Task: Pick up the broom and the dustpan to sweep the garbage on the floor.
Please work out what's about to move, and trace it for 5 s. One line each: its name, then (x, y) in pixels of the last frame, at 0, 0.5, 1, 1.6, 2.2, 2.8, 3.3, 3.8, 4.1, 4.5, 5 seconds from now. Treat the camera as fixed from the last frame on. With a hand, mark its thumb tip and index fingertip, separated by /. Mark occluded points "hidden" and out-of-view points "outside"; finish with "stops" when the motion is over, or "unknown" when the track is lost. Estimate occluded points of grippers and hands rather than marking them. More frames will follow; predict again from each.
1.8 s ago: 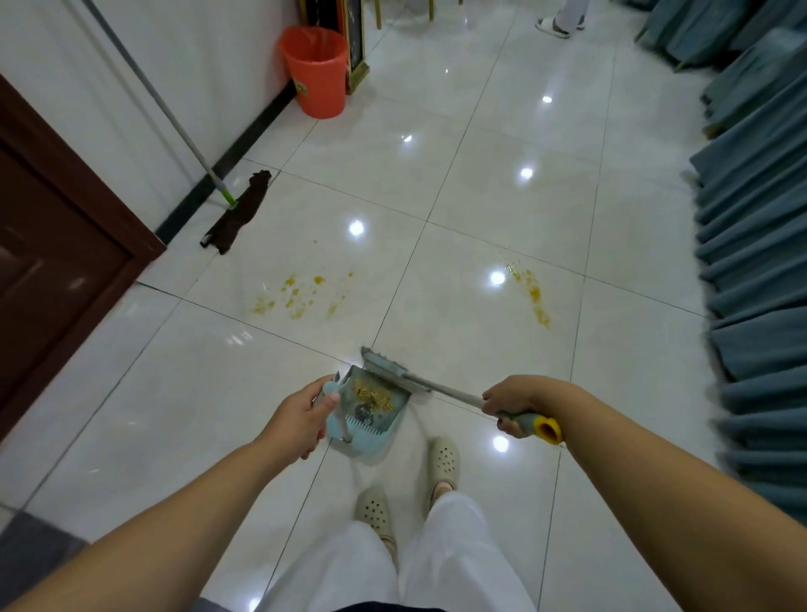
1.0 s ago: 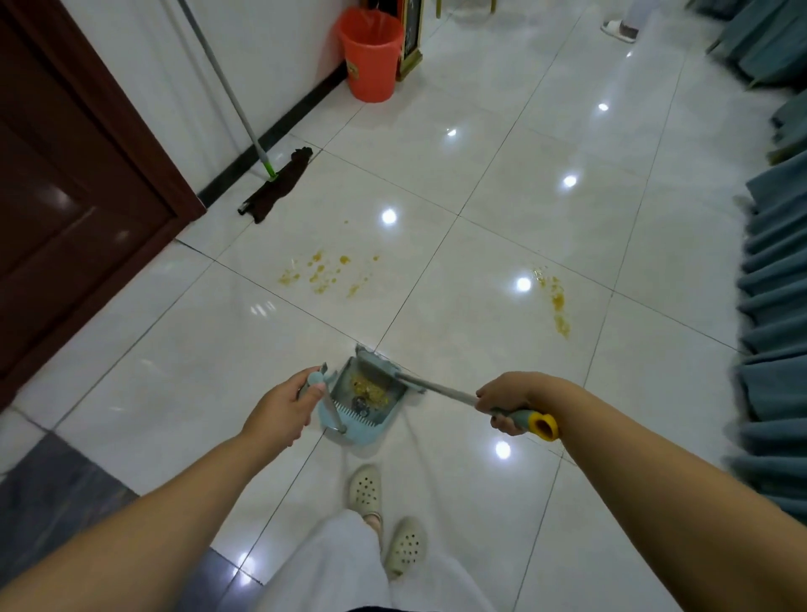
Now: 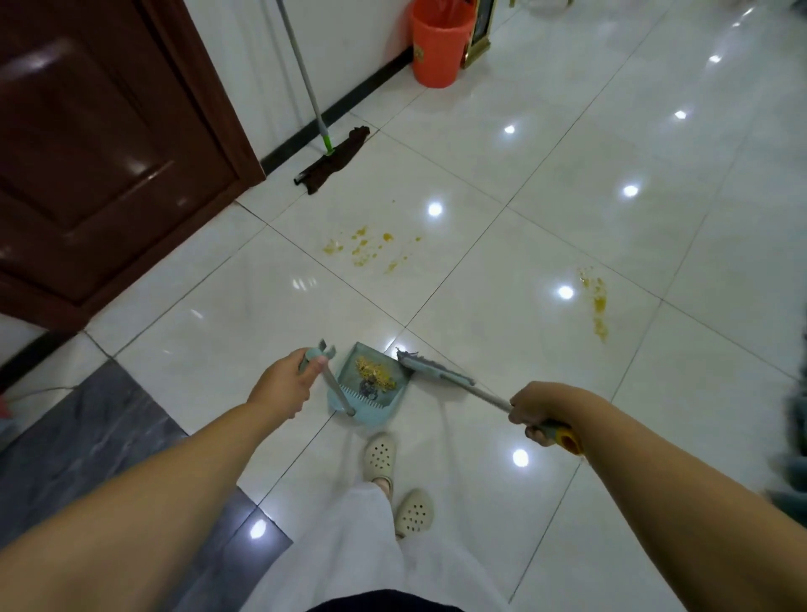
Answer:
teal dustpan with long handle: (369, 385) (358, 409) (317, 412) (274, 421) (246, 433) (218, 443) (200, 453) (168, 476) (159, 480) (126, 491) (120, 489)
teal broom with yellow-tipped handle: (484, 396) (485, 401) (410, 433) (369, 440) (362, 432) (353, 428) (304, 453) (286, 463) (260, 472) (292, 427) (226, 467)
left hand: (322, 353)/(323, 361) (308, 381)/(311, 387) (290, 379)/(292, 380) (247, 394)/(254, 393) (210, 406)/(219, 408) (168, 424)/(181, 422) (152, 433)/(164, 430) (117, 455)/(136, 444) (102, 461)/(114, 461) (45, 479)/(51, 496) (47, 494)/(39, 519)
right hand: (518, 420)/(524, 422) (509, 424)/(513, 432) (434, 456)/(438, 458) (381, 464)/(386, 471) (375, 460)/(383, 462) (374, 456)/(379, 462) (331, 478)/(339, 484) (309, 488)/(311, 497) (289, 501)/(295, 506) (310, 444)/(310, 456) (245, 483)/(253, 489)

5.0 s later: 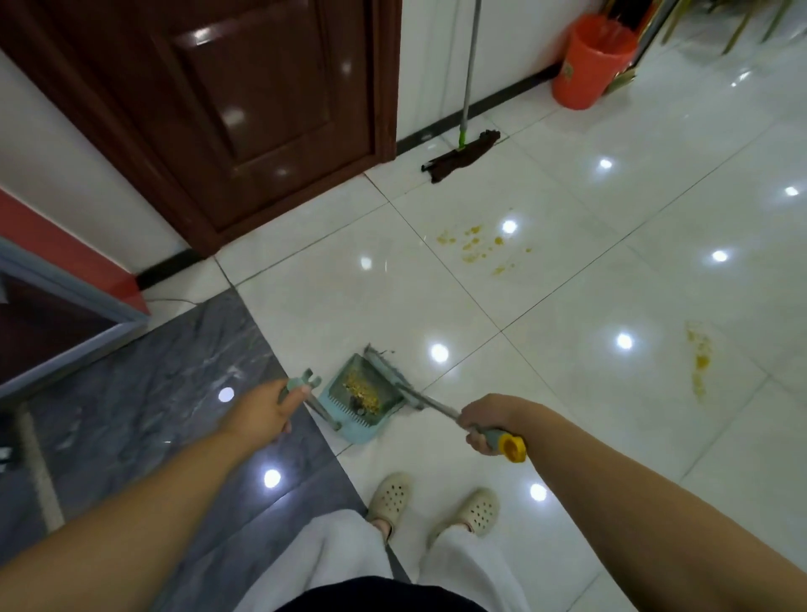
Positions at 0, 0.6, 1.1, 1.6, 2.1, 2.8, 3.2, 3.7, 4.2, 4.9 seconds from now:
teal dustpan with long handle: (358, 399) (428, 397) (580, 330) (647, 231) (656, 134) (749, 73) (771, 42) outside outside outside
teal broom with yellow-tipped handle: (441, 408) (520, 389) (692, 360) (718, 238) (735, 123) outside outside outside outside outside
left hand: (306, 385)/(298, 403) (392, 376)/(370, 404) (543, 326)/(519, 351) (608, 218)/(583, 232) (634, 120)/(611, 135) (732, 64)/(719, 76) (755, 13)/(739, 41) outside outside outside
right hand: (460, 426)/(465, 434) (541, 412)/(546, 419) (722, 387)/(724, 392) (736, 259)/(737, 263) (744, 137)/(746, 134) outside outside outside outside outside

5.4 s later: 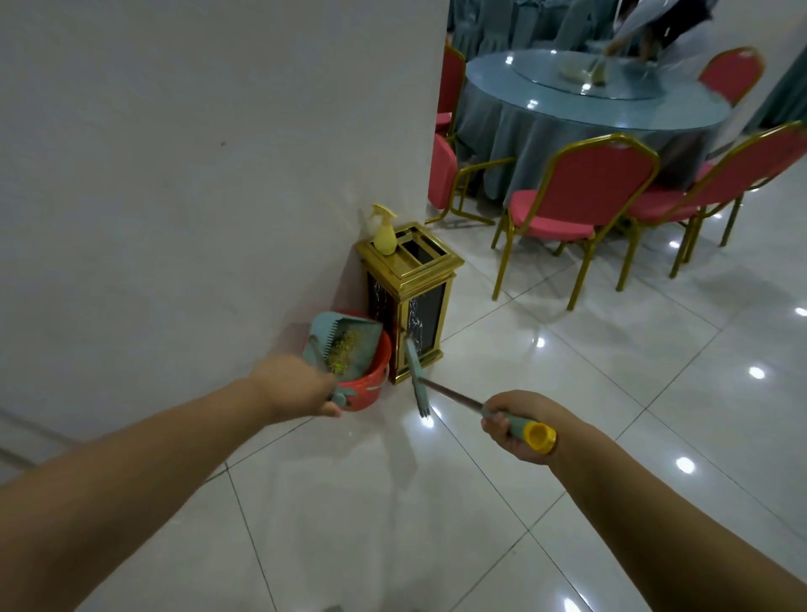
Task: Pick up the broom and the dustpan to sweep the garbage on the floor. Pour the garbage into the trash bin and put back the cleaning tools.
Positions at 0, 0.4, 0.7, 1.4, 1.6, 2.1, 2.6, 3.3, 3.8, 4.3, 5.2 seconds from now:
teal dustpan with long handle: (340, 347) (319, 346) (309, 342) (299, 346) (288, 355) (232, 409) (252, 507) (244, 479) (232, 415) (257, 397) (388, 338)
teal broom with yellow-tipped handle: (464, 400) (452, 404) (439, 402) (422, 399) (415, 398) (407, 387) (357, 374) (286, 414) (257, 375) (267, 367) (430, 300)
left hand: (339, 410)/(324, 391) (299, 461)/(297, 442) (289, 466)/(289, 448) (281, 471)/(283, 454) (305, 447)/(296, 429) (240, 308)/(212, 350) (167, 324)/(173, 373) (241, 423)/(246, 460) (270, 411)/(276, 429) (304, 395)/(316, 419) (439, 349)/(442, 356)
right hand: (483, 411)/(481, 417) (471, 415)/(474, 418) (459, 410)/(460, 415) (437, 409)/(437, 414) (429, 404)/(429, 408) (426, 381)/(426, 383) (387, 368)/(376, 359) (313, 397)/(309, 402) (275, 369)/(280, 373) (278, 365)/(283, 368) (441, 291)/(442, 303)

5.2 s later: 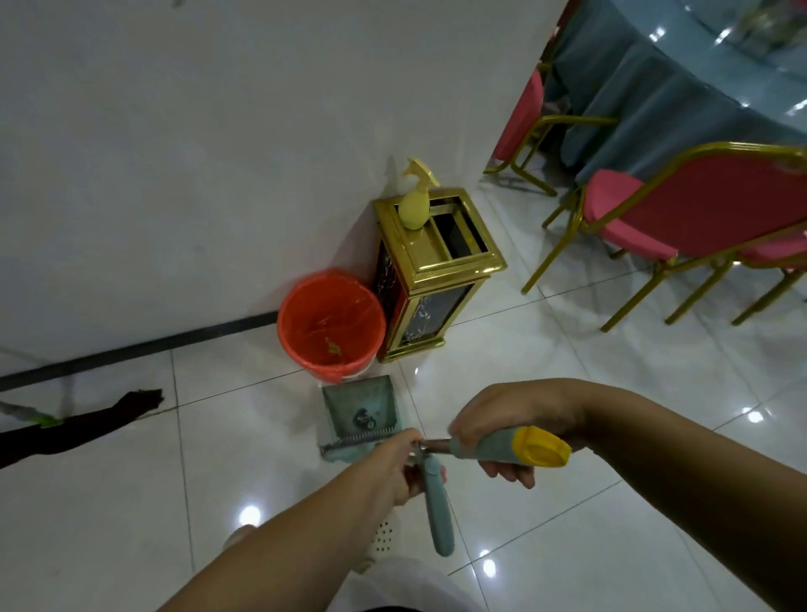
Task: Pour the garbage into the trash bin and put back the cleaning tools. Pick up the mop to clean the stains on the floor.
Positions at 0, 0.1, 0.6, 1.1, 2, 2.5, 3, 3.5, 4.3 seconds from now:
teal dustpan with long handle: (362, 420) (379, 415) (417, 417) (412, 427) (84, 573) hidden hidden hidden hidden
teal broom with yellow-tipped handle: (435, 445) (456, 431) (493, 392) (481, 397) hidden hidden hidden hidden hidden
mop with green grip and brown cloth: (15, 411) (15, 411) (15, 411) (15, 411) (15, 411) (15, 411) (15, 411) outside hidden
left hand: (432, 447)/(432, 455) (448, 430)/(448, 440) (468, 399)/(479, 414) (462, 406)/(471, 391) outside outside outside outside outside
right hand: (458, 438)/(454, 458) (474, 415)/(462, 429) (519, 348)/(497, 374) (550, 359)/(537, 359) outside outside outside outside outside

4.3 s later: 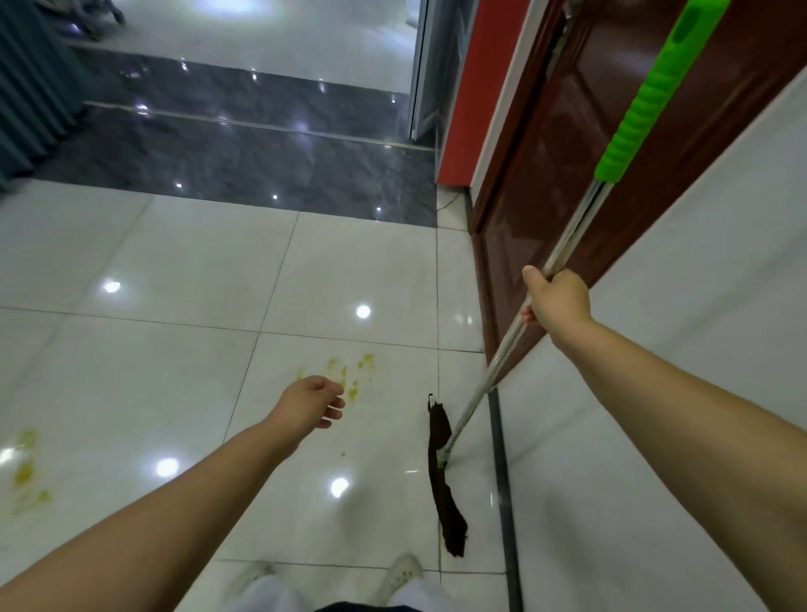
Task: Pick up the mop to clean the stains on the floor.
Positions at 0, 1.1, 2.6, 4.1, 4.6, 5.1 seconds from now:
mop with green grip and brown cloth: (536, 297) (284, 269) (258, 517) outside outside outside
left hand: (334, 390)/(342, 395) (54, 419)/(74, 419) outside outside outside outside
right hand: (528, 265)/(530, 285) (108, 265)/(115, 283) outside unknown

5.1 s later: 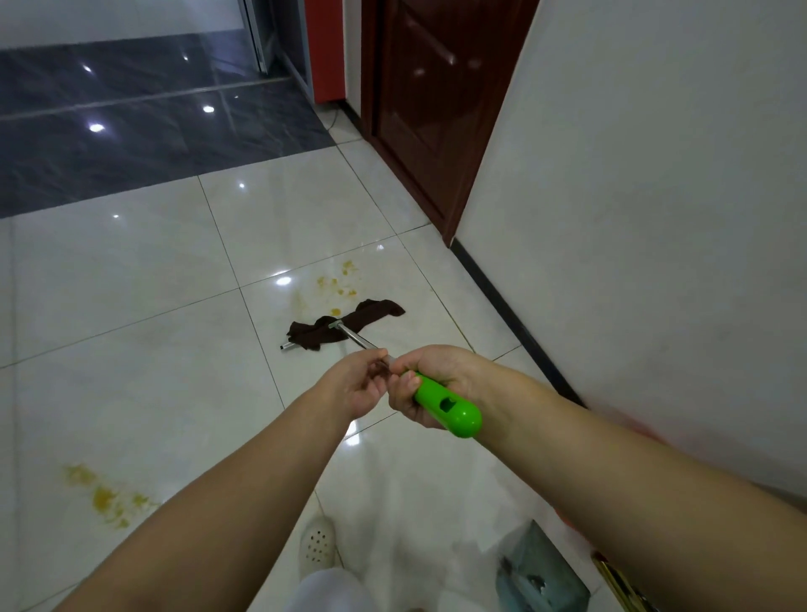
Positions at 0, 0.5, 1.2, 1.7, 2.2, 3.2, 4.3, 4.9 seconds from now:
mop with green grip and brown cloth: (386, 361) (332, 310) (356, 382) (371, 355) (400, 299) (437, 254) (387, 167) (334, 149)
left hand: (387, 356)/(387, 360) (340, 313)/(338, 312) (359, 365)/(363, 370) (373, 346)/(373, 347) (391, 295)/(394, 298) (426, 254)/(429, 258) (379, 178)/(381, 177) (326, 158)/(329, 161)
right hand: (387, 375)/(389, 376) (324, 304)/(317, 310) (357, 409)/(353, 412) (364, 368)/(372, 366) (407, 293)/(405, 294) (449, 239)/(441, 237) (392, 146)/(382, 142) (336, 131)/(331, 129)

